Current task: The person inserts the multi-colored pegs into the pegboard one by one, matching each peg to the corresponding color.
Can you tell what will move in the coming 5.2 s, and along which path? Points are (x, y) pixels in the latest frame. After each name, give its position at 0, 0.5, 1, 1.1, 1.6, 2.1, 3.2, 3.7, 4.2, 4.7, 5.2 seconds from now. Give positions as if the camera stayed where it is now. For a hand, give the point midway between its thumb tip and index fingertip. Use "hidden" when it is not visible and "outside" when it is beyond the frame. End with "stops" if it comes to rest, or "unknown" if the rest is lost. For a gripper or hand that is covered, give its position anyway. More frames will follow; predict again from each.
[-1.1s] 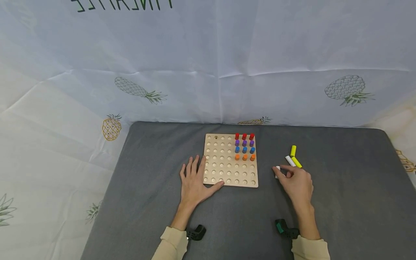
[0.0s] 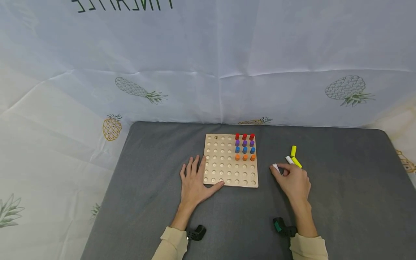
white peg: (276, 168) (273, 163) (267, 161) (265, 161) (253, 162) (241, 163) (237, 164) stops
right hand: (277, 168) (274, 165) (267, 162) (266, 162) (252, 164) (241, 166) (237, 166) (239, 166) (254, 168) (269, 171) (282, 176)

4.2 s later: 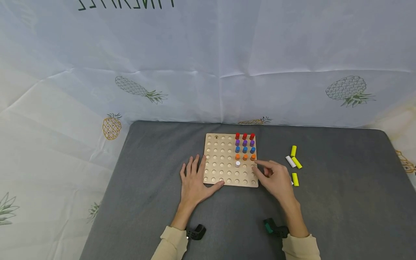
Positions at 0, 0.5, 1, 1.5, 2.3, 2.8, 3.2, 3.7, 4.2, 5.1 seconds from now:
white peg: (292, 183) (292, 183) (292, 183) (287, 179) (280, 170) (268, 164) (259, 162) (249, 162) (246, 163) (245, 165)
right hand: (255, 168) (269, 171) (282, 176) (284, 179) (280, 173) (269, 168) (259, 166) (250, 166) stops

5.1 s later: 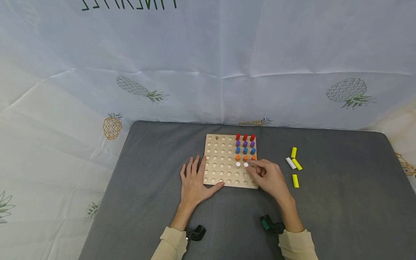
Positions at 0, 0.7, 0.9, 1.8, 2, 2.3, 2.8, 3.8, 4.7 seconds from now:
white peg: (291, 163) (291, 163) (291, 163) (290, 164) (289, 163) (286, 160) (280, 157) (261, 161) (253, 166)
right hand: (248, 168) (276, 162) (280, 161) (290, 161) (289, 161) (288, 160) (282, 159) (262, 165) (254, 170)

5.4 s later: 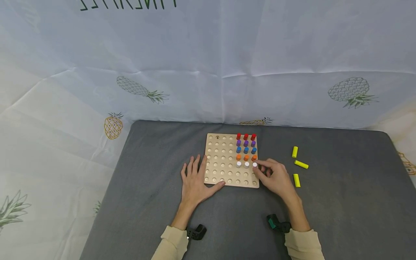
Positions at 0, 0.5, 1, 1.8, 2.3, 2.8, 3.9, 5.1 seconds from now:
yellow peg: (297, 181) (297, 181) (297, 180) (297, 179) (298, 180) (297, 179) (277, 171) (253, 170)
right hand: (255, 169) (264, 168) (285, 171) (294, 177) (297, 178) (296, 178) (277, 173) (253, 173)

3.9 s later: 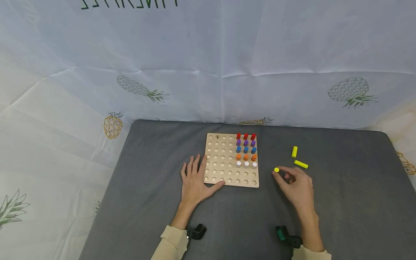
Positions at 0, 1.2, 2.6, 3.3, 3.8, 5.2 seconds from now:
yellow peg: (277, 170) (253, 169) (239, 173) stops
right hand: (277, 173) (253, 173) (238, 176) (243, 173) (258, 171) (295, 165)

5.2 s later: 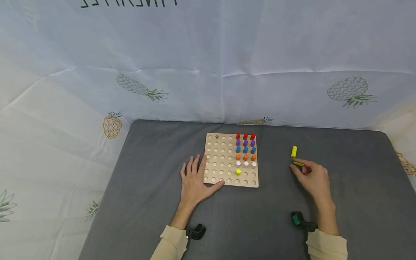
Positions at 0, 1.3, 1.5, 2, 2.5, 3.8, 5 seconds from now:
yellow peg: (300, 164) (300, 165) (296, 164) (285, 163) (274, 163) (251, 169) (247, 172)
right hand: (294, 164) (299, 165) (295, 164) (283, 164) (275, 166) (250, 173) (246, 175)

